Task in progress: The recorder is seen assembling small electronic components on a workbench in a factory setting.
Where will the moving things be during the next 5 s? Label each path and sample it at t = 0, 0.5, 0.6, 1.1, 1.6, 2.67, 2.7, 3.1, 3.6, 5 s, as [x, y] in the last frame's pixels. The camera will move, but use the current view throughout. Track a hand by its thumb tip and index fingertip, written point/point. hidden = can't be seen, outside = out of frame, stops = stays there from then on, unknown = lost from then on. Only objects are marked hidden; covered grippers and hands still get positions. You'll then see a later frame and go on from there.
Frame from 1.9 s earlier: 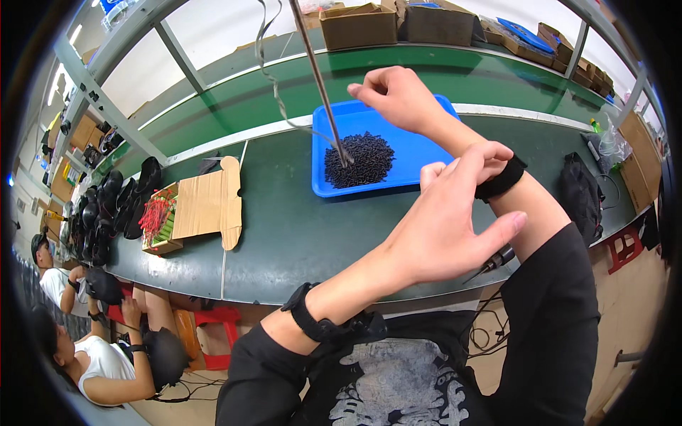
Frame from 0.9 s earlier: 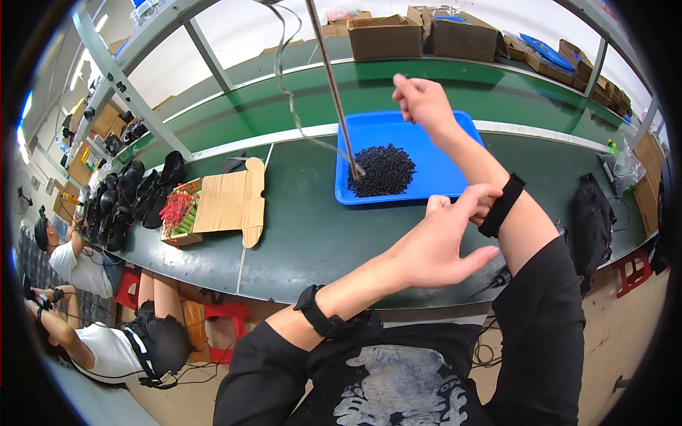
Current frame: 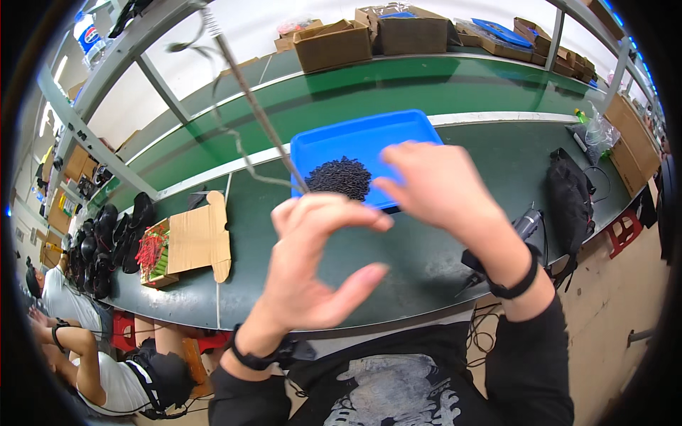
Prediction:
grey electric screwdriver: [520, 230] [520, 230] [488, 235] [518, 206] hidden [524, 338] [531, 338] [533, 321] [540, 265] [309, 226]
long metal coil spring: [262, 119] [262, 119] [262, 119] [262, 119] [262, 119] [284, 160] [283, 157] [289, 163] [291, 158] [322, 164]
left hand: [375, 265]/[369, 217] [248, 295]/[247, 286] [245, 295]/[245, 287] [249, 277]/[249, 273] [224, 265]/[225, 263] [292, 199]/[303, 183] [293, 199]/[304, 184] [302, 203]/[311, 194] [307, 206]/[314, 199] [317, 222]/[328, 202]
right hand: [383, 187]/[395, 173] [515, 243]/[542, 219] [506, 241]/[535, 211] [525, 228]/[538, 202] [573, 205]/[573, 169] [450, 239]/[449, 225] [450, 239]/[449, 225] [442, 232]/[442, 215] [430, 209]/[438, 163] [371, 242]/[372, 202]

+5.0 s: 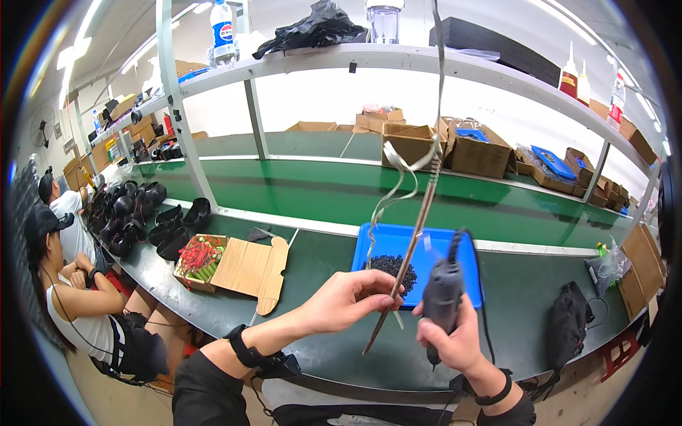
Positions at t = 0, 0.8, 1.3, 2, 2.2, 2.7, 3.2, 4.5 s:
grey electric screwdriver: [440, 304] [434, 303] [434, 303] [456, 298] [458, 298] [454, 307] [432, 319] [427, 307]
long metal coil spring: [406, 261] [426, 255] [425, 259] [439, 265] [438, 265] [442, 271] [426, 280] [420, 260]
twisted grey-white ribbon strap: [378, 211] [378, 211] [378, 211] [395, 229] [392, 228] [380, 227] hidden [369, 216]
left hand: [390, 299]/[400, 289] [412, 307]/[413, 283] [355, 243]/[343, 206] [366, 257]/[380, 256] [366, 260]/[378, 261] [362, 249]/[373, 249] unknown
right hand: [421, 324]/[429, 297] [404, 323]/[422, 284] [404, 324]/[421, 291] [426, 310]/[441, 294] [432, 307]/[445, 293] [428, 316]/[439, 302] [412, 329]/[419, 323] [404, 324]/[415, 317]

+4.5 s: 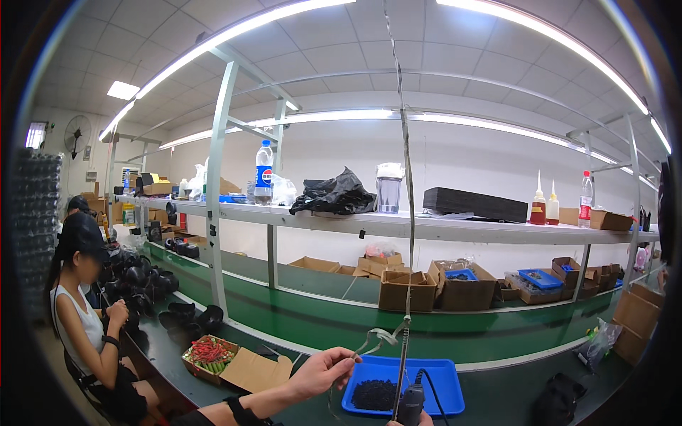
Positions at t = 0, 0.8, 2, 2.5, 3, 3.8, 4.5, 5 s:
grey electric screwdriver: [409, 409] [414, 411] [493, 418] [485, 422] [484, 425] stops
long metal coil spring: [402, 373] [406, 373] [393, 345] stops
left hand: [352, 361]/[360, 362] [347, 364]/[356, 366] [291, 372]/[301, 372] outside [268, 425]/outside [278, 421]/outside outside/[350, 416] [379, 418]/[380, 403]
right hand: [390, 422]/[399, 418] [392, 421]/[401, 414] outside/[502, 396] outside/[492, 408] [525, 414]/[529, 404] outside [476, 424]/[498, 404] [479, 405]/[488, 403]

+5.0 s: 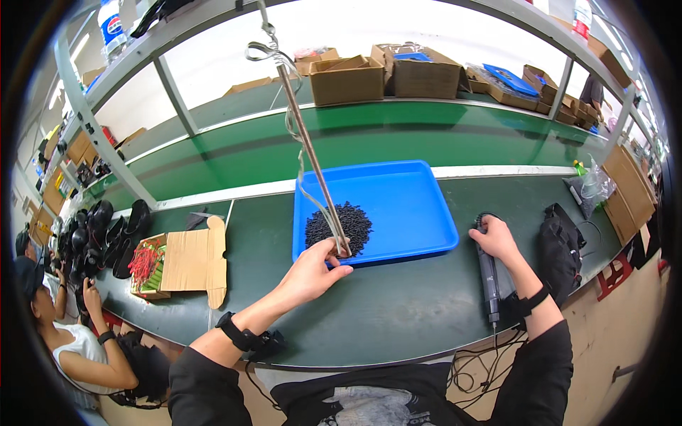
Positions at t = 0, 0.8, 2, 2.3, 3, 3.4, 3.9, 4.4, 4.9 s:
grey electric screwdriver: [488, 272] [445, 317] [403, 335] [404, 336] [407, 334] [408, 336] [412, 350] [411, 369] [406, 377]
long metal coil spring: [312, 158] [325, 195] [313, 255] [341, 250] [357, 255] [328, 251] [313, 247] [317, 250] [323, 256]
left hand: [349, 270]/[345, 245] [368, 292]/[372, 282] [358, 325]/[367, 313] [355, 320]/[368, 311] [363, 330]/[376, 311] [366, 343]/[365, 333] [367, 350]/[362, 341] [366, 368]/[365, 361] [363, 384]/[359, 377]
right hand: [472, 231]/[481, 228] [425, 295]/[424, 302] [380, 341]/[379, 340] [380, 341]/[381, 341] [375, 341]/[378, 334] [380, 343]/[385, 341] [390, 353]/[380, 340] [394, 369]/[372, 348] [382, 379]/[368, 360]

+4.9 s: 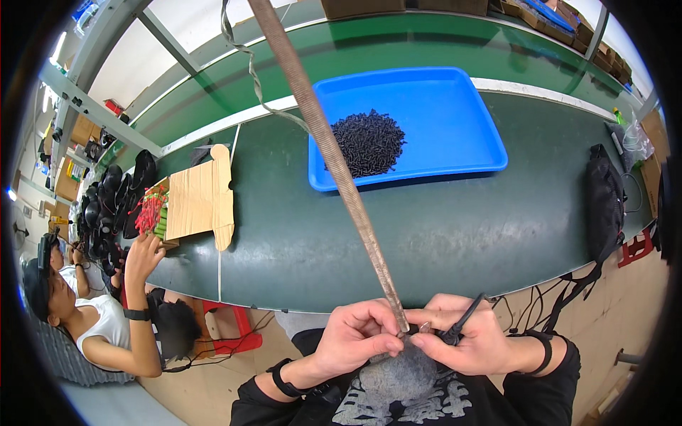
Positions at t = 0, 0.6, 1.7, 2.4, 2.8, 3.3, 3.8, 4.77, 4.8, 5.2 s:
long metal coil spring: [332, 158] [311, 168] [352, 174] [323, 183] [318, 184] [377, 186] [338, 194] [349, 199] [349, 199] [386, 192]
left hand: [394, 342]/[389, 334] [395, 345]/[389, 336] [393, 345]/[397, 336] [392, 342]/[396, 339] [393, 341]/[396, 338] [386, 338]/[388, 329] [390, 343]/[396, 336] [394, 338]/[400, 343] [394, 337]/[400, 343] [396, 333]/[403, 324]
right hand: [418, 339]/[402, 314] [421, 343]/[400, 317] [410, 345]/[412, 333] [418, 335]/[405, 324] [415, 332]/[408, 325] [417, 336]/[409, 324] [417, 347]/[411, 343] [419, 343]/[413, 342] [419, 343]/[412, 342] [415, 340]/[413, 332]

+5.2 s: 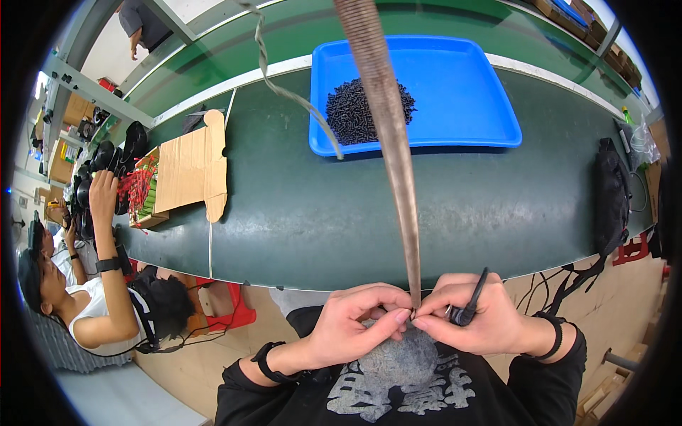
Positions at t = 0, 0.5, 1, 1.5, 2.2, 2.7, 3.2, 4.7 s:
grey electric screwdriver: [460, 316] [461, 314] [459, 313] [458, 314] [457, 312] [454, 313] [455, 312] [446, 347]
long metal coil spring: [396, 158] [365, 151] [386, 151] [374, 150] [390, 149] [388, 148] [376, 147] [406, 171]
left hand: [402, 315]/[410, 305] [405, 313]/[402, 294] [402, 312]/[407, 297] [399, 310]/[399, 298] [403, 316]/[398, 296] [397, 307]/[401, 302] [398, 304]/[402, 299] [405, 348]/[400, 338]
right hand: [424, 323]/[422, 315] [424, 317]/[424, 308] [420, 319]/[420, 309] [421, 315]/[418, 309] [423, 312]/[423, 307] [419, 314]/[419, 308] [420, 311]/[422, 304] [422, 343]/[422, 333]

